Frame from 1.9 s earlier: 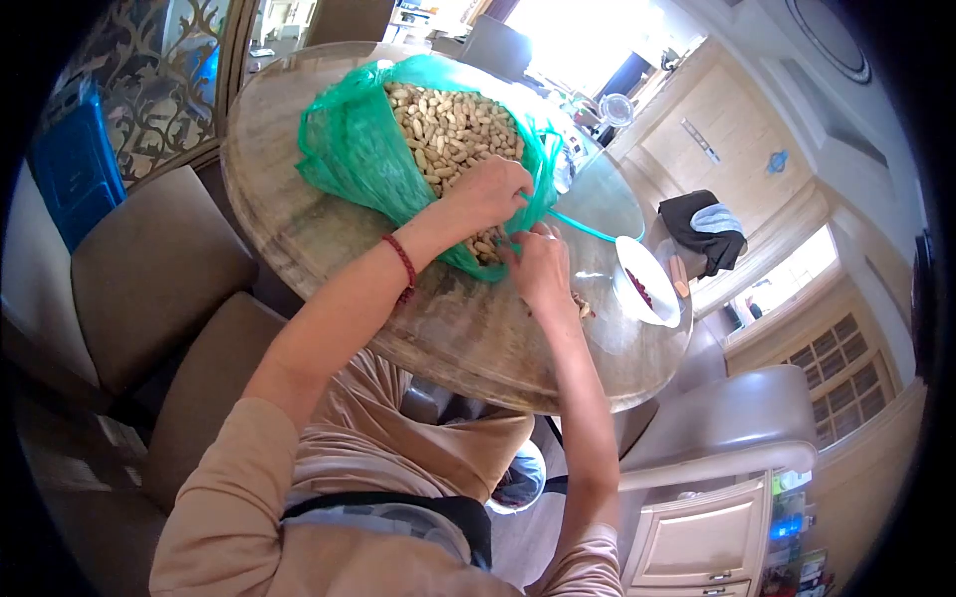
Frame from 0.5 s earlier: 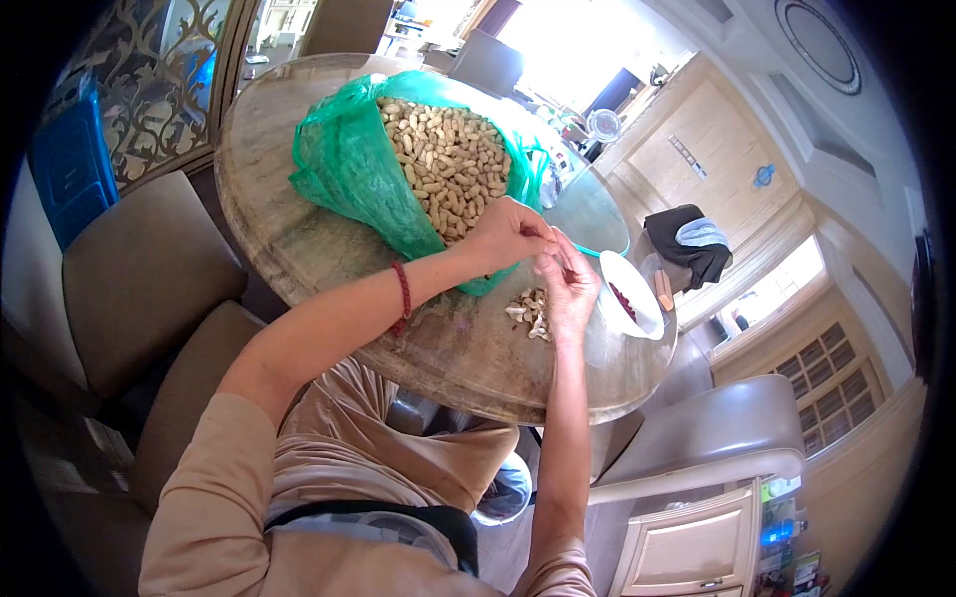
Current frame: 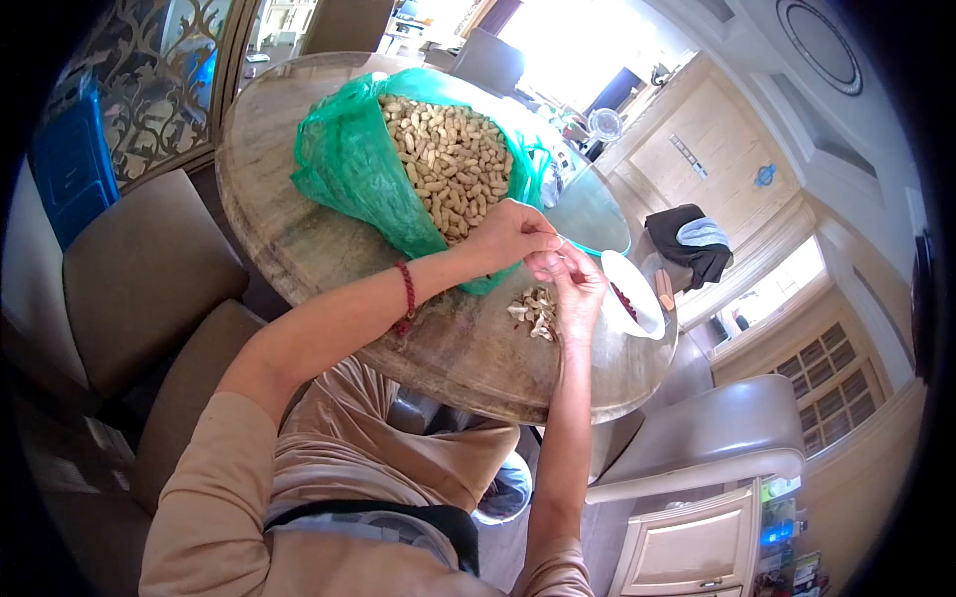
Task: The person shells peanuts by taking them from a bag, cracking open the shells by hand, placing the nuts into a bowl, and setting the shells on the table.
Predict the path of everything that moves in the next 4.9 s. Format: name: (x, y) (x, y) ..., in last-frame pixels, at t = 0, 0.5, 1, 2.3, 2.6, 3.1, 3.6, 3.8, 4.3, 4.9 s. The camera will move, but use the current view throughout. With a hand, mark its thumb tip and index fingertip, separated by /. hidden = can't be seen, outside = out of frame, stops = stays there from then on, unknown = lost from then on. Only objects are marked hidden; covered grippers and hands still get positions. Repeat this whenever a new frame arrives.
left hand: (555, 244)/(555, 243) (543, 257)/(546, 253) (550, 255)/(549, 251) (487, 263)/(490, 253) (491, 265)/(495, 263) (535, 253)/(541, 247) (547, 260)/(549, 253) stops
right hand: (552, 254)/(554, 236) (554, 260)/(555, 251) (562, 260)/(558, 252) (541, 285)/(538, 277) (536, 281)/(538, 278) (541, 268)/(543, 259) (546, 264)/(549, 261) stops

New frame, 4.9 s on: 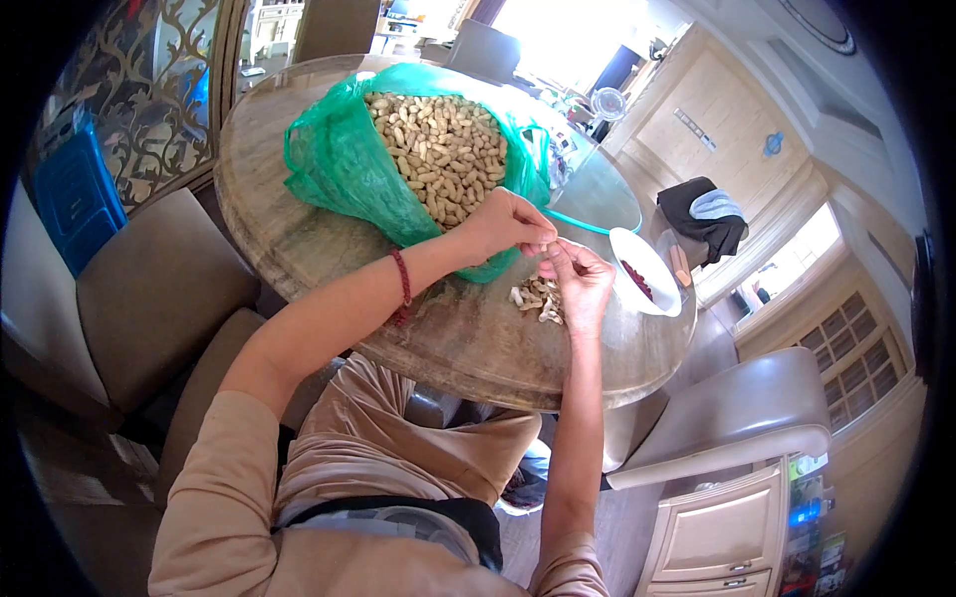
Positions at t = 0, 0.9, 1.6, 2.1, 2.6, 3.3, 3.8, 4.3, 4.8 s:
left hand: (551, 235)/(552, 235) (550, 231)/(553, 230) (554, 233)/(558, 232) (552, 244)/(556, 244) (552, 240)/(555, 239) (548, 231)/(550, 227) (521, 217)/(518, 210) (494, 240)/(495, 238) (542, 245)/(554, 237)
right hand: (553, 245)/(554, 239) (563, 242)/(553, 240) (555, 247)/(550, 245) (555, 251)/(547, 248) (559, 252)/(552, 243) (560, 253)/(558, 244) (581, 245)/(575, 243) (583, 244)/(575, 244) (564, 246)/(543, 258)

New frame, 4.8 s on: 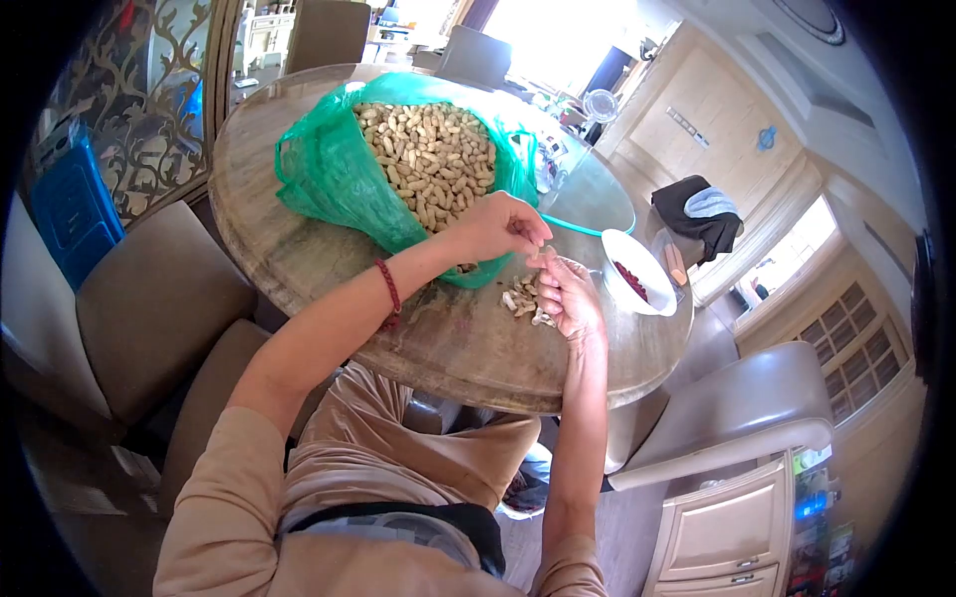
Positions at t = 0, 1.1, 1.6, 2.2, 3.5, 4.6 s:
left hand: (532, 249)/(544, 240) (541, 241)/(545, 233) (534, 248)/(539, 242) (540, 238)/(544, 231) (462, 253)/(464, 249) (542, 251)/(549, 240)
right hand: (554, 249)/(534, 261) (542, 250)/(541, 248) (543, 248)/(542, 248) (560, 245)/(546, 249) (550, 256)/(559, 278) (552, 249)/(553, 241)

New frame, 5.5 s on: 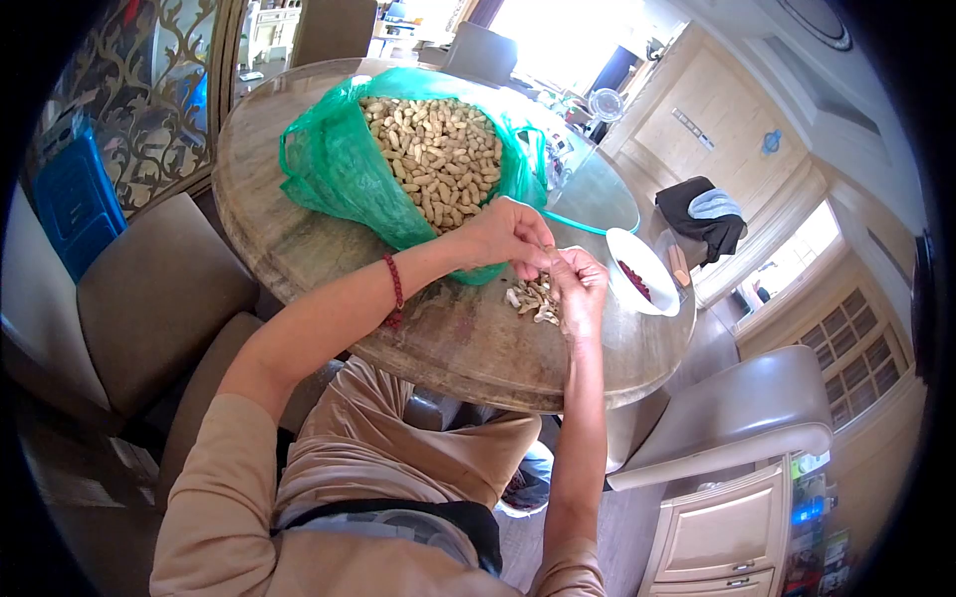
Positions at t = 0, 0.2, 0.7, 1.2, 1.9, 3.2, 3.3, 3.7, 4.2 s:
left hand: (548, 261)/(548, 253) (548, 256)/(549, 247) (543, 244)/(547, 236) (549, 255)/(552, 247) (550, 254)/(555, 247) (526, 265)/(535, 258) (527, 264)/(535, 255) (530, 259)/(534, 251) (526, 247)/(532, 237)
right hand: (551, 254)/(550, 266) (559, 251)/(553, 260) (565, 246)/(552, 248) (562, 251)/(554, 249) (554, 262)/(545, 256) (525, 308)/(521, 302) (525, 306)/(522, 300) (605, 268)/(598, 273) (656, 279)/(656, 274)

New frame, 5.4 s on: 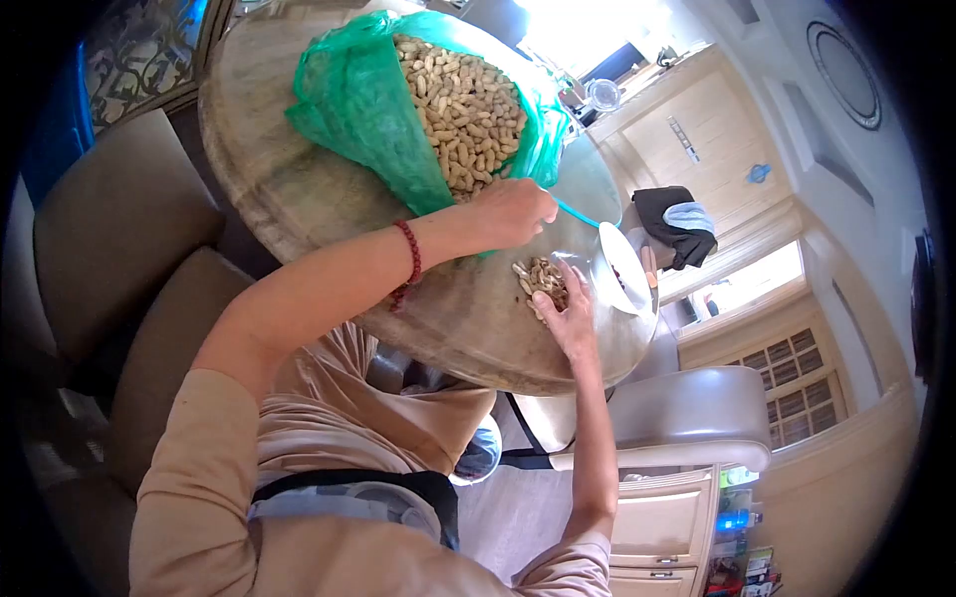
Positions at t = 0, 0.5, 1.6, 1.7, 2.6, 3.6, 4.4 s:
pile of empty peanut shells: (542, 282) (531, 276) (637, 353) (626, 397) hidden hidden hidden
small bunch of peanut shell scraps: hidden hidden (552, 289) (552, 289) (552, 289) (544, 270) (550, 297)
right hand: (531, 296)/(563, 261) (513, 279)/(529, 259) (661, 330)/(647, 327) (652, 376)/(639, 374) (602, 428)/(588, 432) (526, 260)/(536, 268) (540, 285)/(546, 276)

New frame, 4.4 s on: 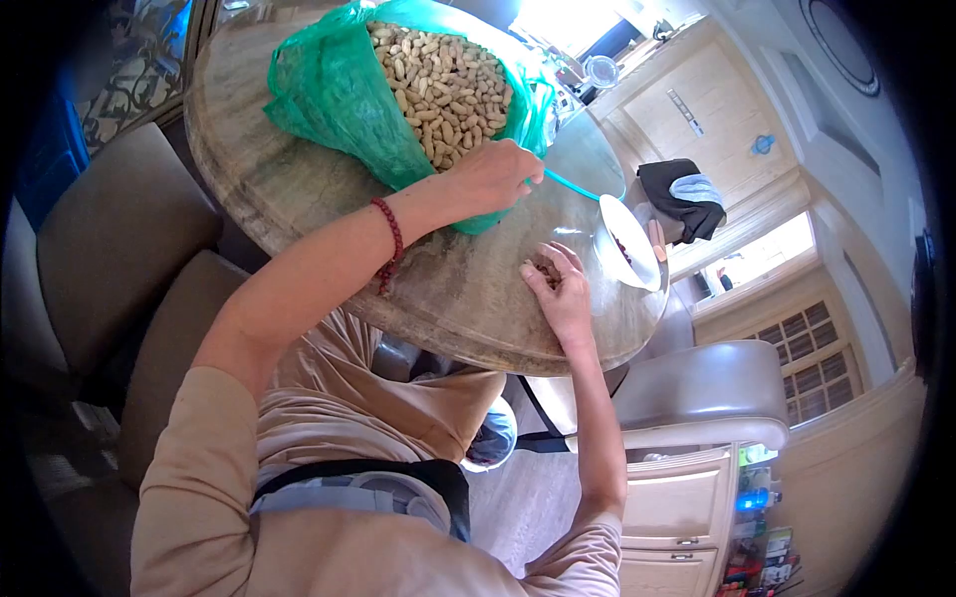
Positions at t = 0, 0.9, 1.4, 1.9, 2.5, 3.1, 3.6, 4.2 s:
peanut in its shell: hidden hidden hidden hidden hidden hidden (543, 166) (553, 193)
left hand: (524, 186)/(531, 180) (527, 184)/(532, 178) (530, 171)/(534, 161) (491, 124)/(492, 117) (490, 145)/(493, 145) (490, 162)/(493, 162) (532, 167)/(545, 156) (545, 200)/(553, 184)
right hand: (536, 261)/(543, 251) (653, 360)/(638, 365) (516, 430)/(506, 429) (615, 407)/(596, 412) (570, 191)/(574, 197) (571, 206)/(572, 212) (576, 203)/(576, 201) (552, 202)/(554, 192)

